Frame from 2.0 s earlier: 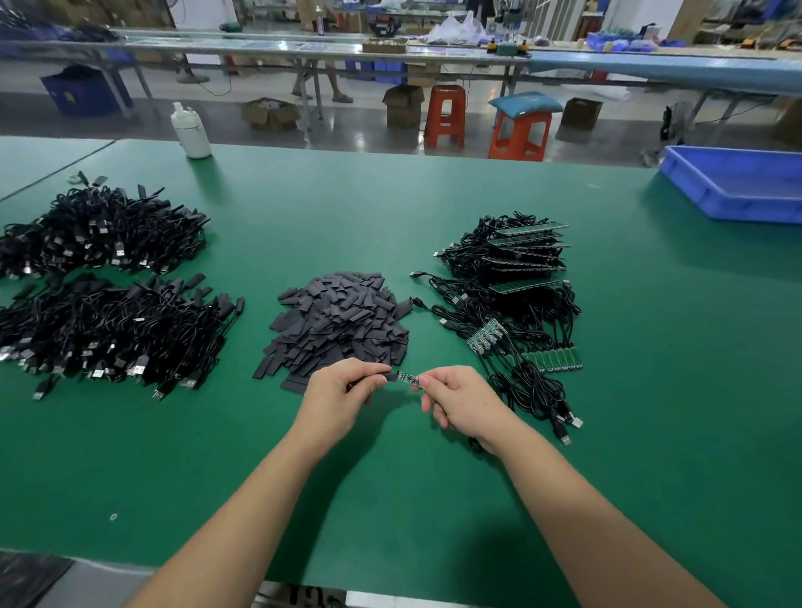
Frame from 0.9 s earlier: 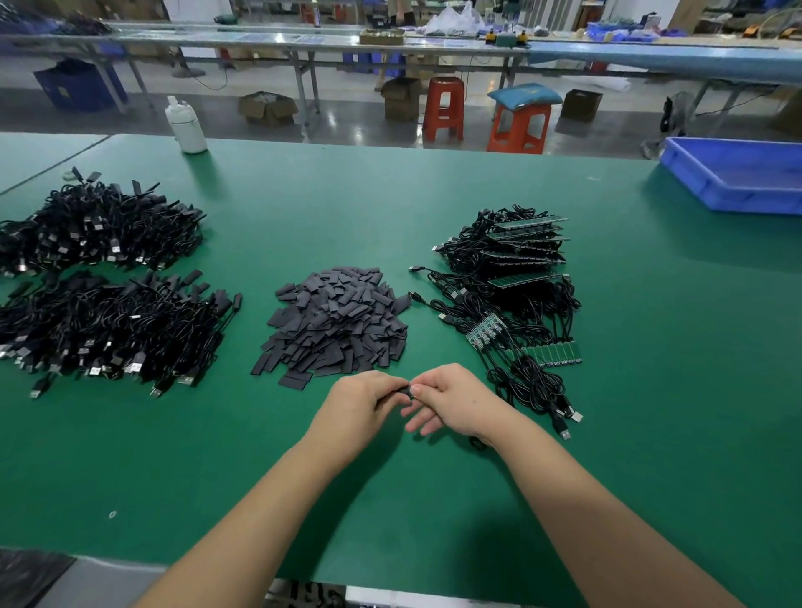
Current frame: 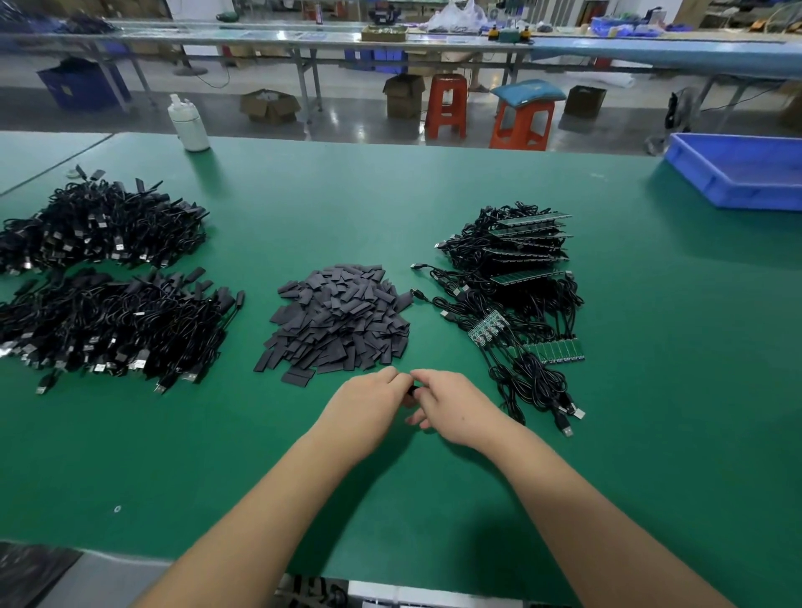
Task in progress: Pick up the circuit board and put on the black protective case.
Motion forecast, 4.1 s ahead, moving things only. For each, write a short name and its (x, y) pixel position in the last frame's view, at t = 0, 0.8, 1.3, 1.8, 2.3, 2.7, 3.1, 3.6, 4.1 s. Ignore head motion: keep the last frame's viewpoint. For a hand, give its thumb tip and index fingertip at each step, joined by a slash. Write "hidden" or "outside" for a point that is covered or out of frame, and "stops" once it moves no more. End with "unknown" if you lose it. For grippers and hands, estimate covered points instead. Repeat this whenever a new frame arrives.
black USB cable with circuit board: (417, 390) (418, 386) (420, 371) (273, 353) (248, 324) (254, 319) (241, 324) (239, 336) (239, 336)
black protective case: (412, 389) (412, 383) (441, 317) (320, 304) (240, 296) stops
circuit board strip with cables: (487, 328) (487, 328) (487, 328) (487, 327) (485, 342) (468, 348) (479, 338) (473, 328) (482, 330)
left hand: (392, 400)/(409, 385) (388, 391)/(406, 369) (415, 377)/(427, 369) (282, 328)/(282, 339) (242, 358)/(233, 325) (228, 348)/(257, 325) (234, 343)/(227, 332) (464, 342)/(460, 342) (464, 337)/(468, 355)
right hand: (419, 389)/(408, 397) (420, 381)/(406, 379) (434, 330)/(420, 332) (493, 353)/(514, 332) (490, 346)/(521, 328) (478, 347)/(480, 339) (470, 339)/(475, 330) (464, 328)/(470, 328) (470, 328)/(475, 327)

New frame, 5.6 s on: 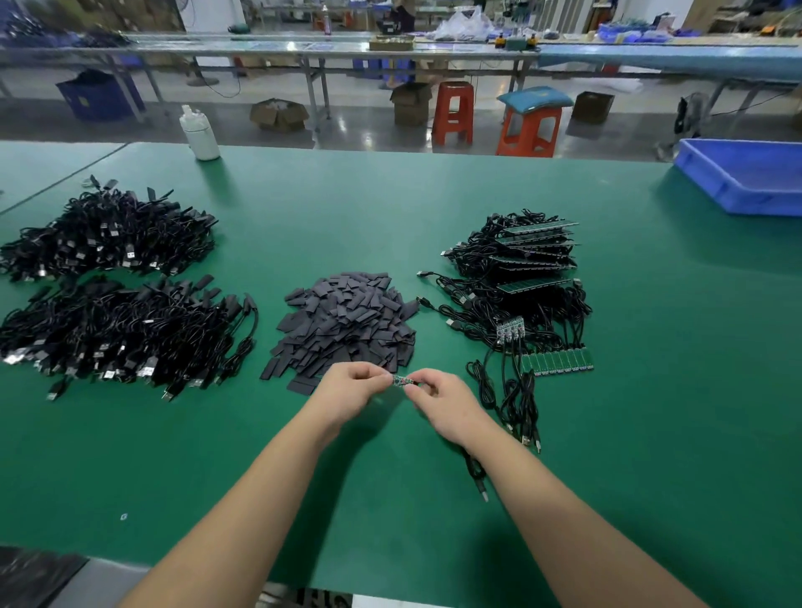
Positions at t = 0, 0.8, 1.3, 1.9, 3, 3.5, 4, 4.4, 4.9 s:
black USB cable with circuit board: (403, 381) (419, 393) (414, 405) (416, 405) (416, 410) stops
black protective case: (302, 385) (301, 387) (394, 404) (397, 410) stops
left hand: (392, 378)/(392, 385) (309, 393)/(297, 385) (397, 410)/(395, 387) (403, 416)/(398, 391) (401, 418)/(400, 401) (399, 421)/(398, 408) stops
right hand: (405, 386)/(402, 385) (430, 399)/(426, 389) (428, 406)/(418, 403) (432, 407)/(422, 402) (428, 410)/(419, 407) stops

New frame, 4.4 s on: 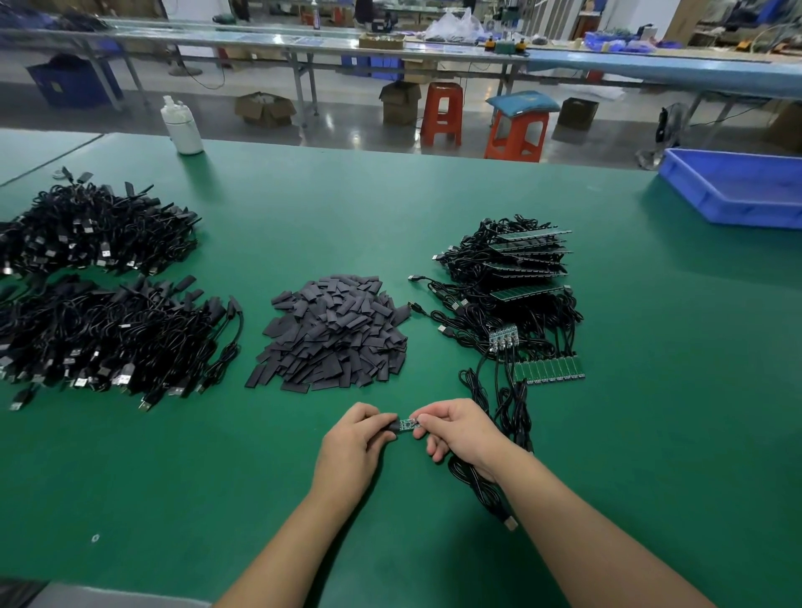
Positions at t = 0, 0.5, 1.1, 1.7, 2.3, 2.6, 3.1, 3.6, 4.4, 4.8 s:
circuit board strip with cables: (504, 338) (504, 338) (504, 338) (504, 338) (504, 338) (504, 338) (504, 338) (497, 342) (466, 329) (465, 335)
black USB cable with circuit board: (407, 425) (407, 424) (411, 423) (416, 423) (424, 420) (425, 407) (432, 400) (294, 367) hidden hidden
black protective case: (391, 426) (389, 426) (395, 425) (404, 421) (418, 416) (413, 393) (430, 333) hidden hidden hidden
left hand: (394, 434)/(396, 418) (393, 433)/(394, 418) (398, 431)/(395, 414) (408, 422)/(413, 415) (410, 422)/(415, 410) (408, 401)/(400, 361) (434, 418)/(428, 407) (312, 358)/(307, 356) (370, 341)/(372, 334) (455, 346)/(450, 362)
right hand: (421, 419)/(411, 420) (420, 421)/(411, 420) (420, 418)/(412, 420) (417, 420)/(409, 419) (426, 418)/(405, 411) (423, 406)/(413, 402) (429, 355)/(428, 348) (487, 341)/(490, 330) (470, 335)/(478, 309) (457, 337)/(461, 336)

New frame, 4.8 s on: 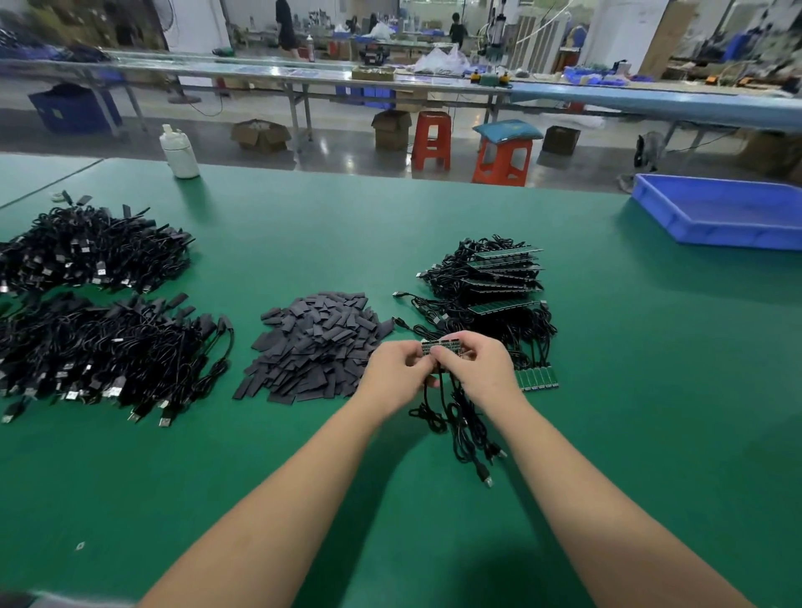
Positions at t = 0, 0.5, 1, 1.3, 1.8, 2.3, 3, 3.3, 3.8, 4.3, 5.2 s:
circuit board strip with cables: (442, 346) (452, 353) stops
black USB cable with circuit board: hidden hidden (391, 330) (404, 360) (369, 405) (383, 408) (387, 419) (386, 422) stops
black protective case: hidden hidden hidden hidden hidden hidden (302, 423) (351, 416) (371, 422) stops
left hand: (431, 356)/(427, 372) (430, 354)/(422, 379) (393, 335)/(397, 341) (400, 353)/(407, 351) (358, 400)/(361, 402) (274, 426)/(282, 405) (299, 425)/(293, 422) (344, 419)/(355, 406) (365, 422)/(370, 411) (364, 423)/(372, 415) (371, 425)/(379, 417)
right hand: (433, 347)/(436, 347) (438, 346)/(439, 351) (491, 341)/(495, 314) (434, 354)/(413, 374) (375, 408)/(369, 410) (396, 413)/(387, 408) (398, 419)/(388, 419) (399, 420)/(388, 427) (401, 421)/(393, 434) (401, 421)/(396, 438) (401, 422)/(391, 429)

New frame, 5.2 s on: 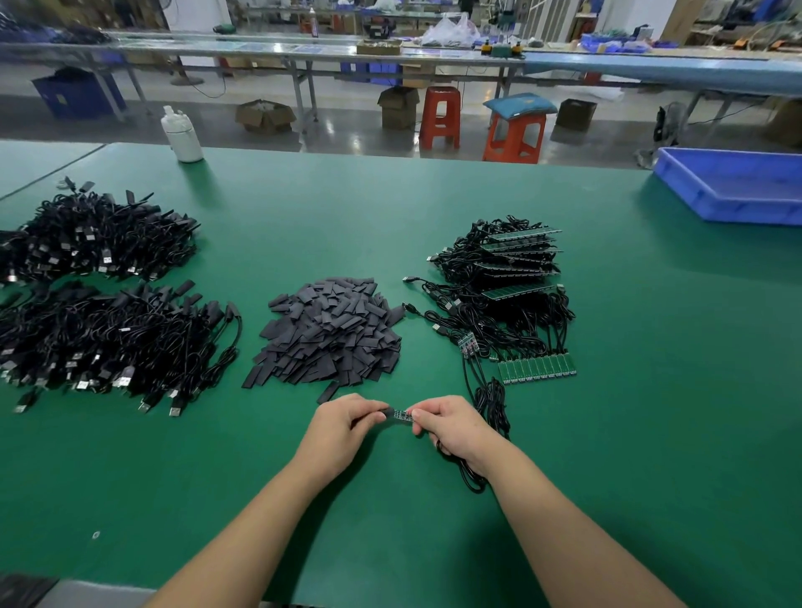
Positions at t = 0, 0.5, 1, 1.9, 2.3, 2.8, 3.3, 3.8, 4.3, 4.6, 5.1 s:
black USB cable with circuit board: (402, 415) (400, 419) (404, 415) (410, 420) (433, 453) (433, 447) (427, 443) (425, 443) (419, 393) (343, 395) (216, 340)
black protective case: (387, 412) (386, 416) (391, 413) (404, 418) (408, 421) (408, 418) (403, 414) (404, 412) (425, 339) (337, 328) (214, 312)
left hand: (382, 414)/(391, 407) (387, 415)/(392, 405) (390, 409)/(395, 401) (401, 415)/(407, 411) (412, 423)/(422, 406) (403, 418)/(410, 407) (397, 414)/(398, 413) (393, 415)/(399, 410) (424, 410)/(418, 393) (353, 371)/(350, 362) (214, 356)/(198, 336)
right hand: (413, 412)/(403, 418) (410, 416)/(402, 420) (414, 412)/(404, 417) (413, 417)/(402, 419) (415, 420)/(397, 414) (414, 418)/(399, 412) (410, 418)/(402, 422) (410, 417)/(402, 425) (421, 359)/(410, 355) (437, 352)/(438, 343) (455, 358)/(460, 349)

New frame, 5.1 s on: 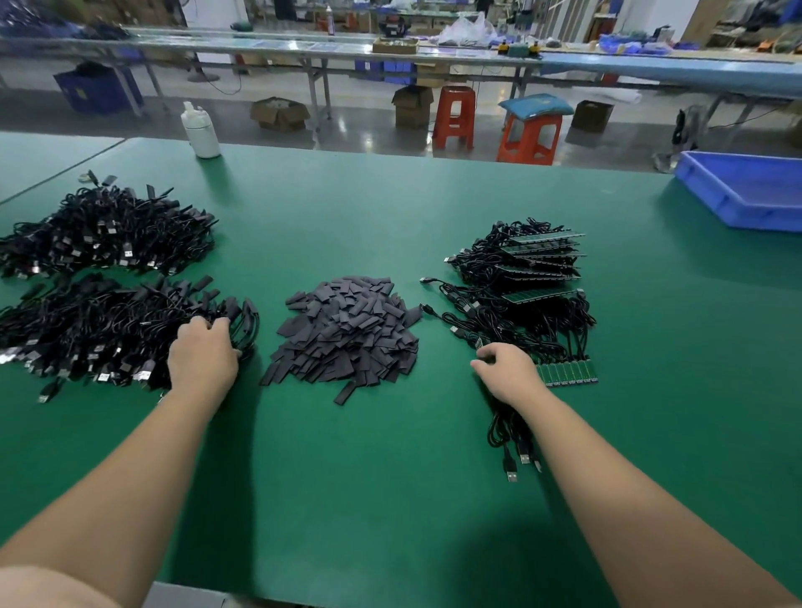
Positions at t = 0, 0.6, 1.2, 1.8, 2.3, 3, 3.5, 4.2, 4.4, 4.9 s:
circuit board strip with cables: (484, 350) (446, 342) (461, 348) (489, 347) hidden hidden hidden hidden hidden hidden
black USB cable with circuit board: hidden hidden hidden (429, 348) (403, 389) (416, 408) (416, 413) stops
black protective case: (345, 394) (345, 394) (345, 394) hidden hidden (358, 402) (398, 410) (404, 411) stops
left hand: (233, 352)/(217, 332) (436, 354)/(435, 347) (443, 358)/(442, 379) (435, 351)/(437, 363) (401, 379)/(403, 383) (352, 404)/(347, 398) (393, 404)/(402, 405) (401, 412)/(407, 405) stops
right hand: (474, 361)/(478, 352) (454, 350)/(453, 334) (452, 349)/(450, 358) (498, 331)/(503, 315) (410, 393)/(404, 386) (430, 413)/(420, 406) (431, 415)/(421, 413) stops

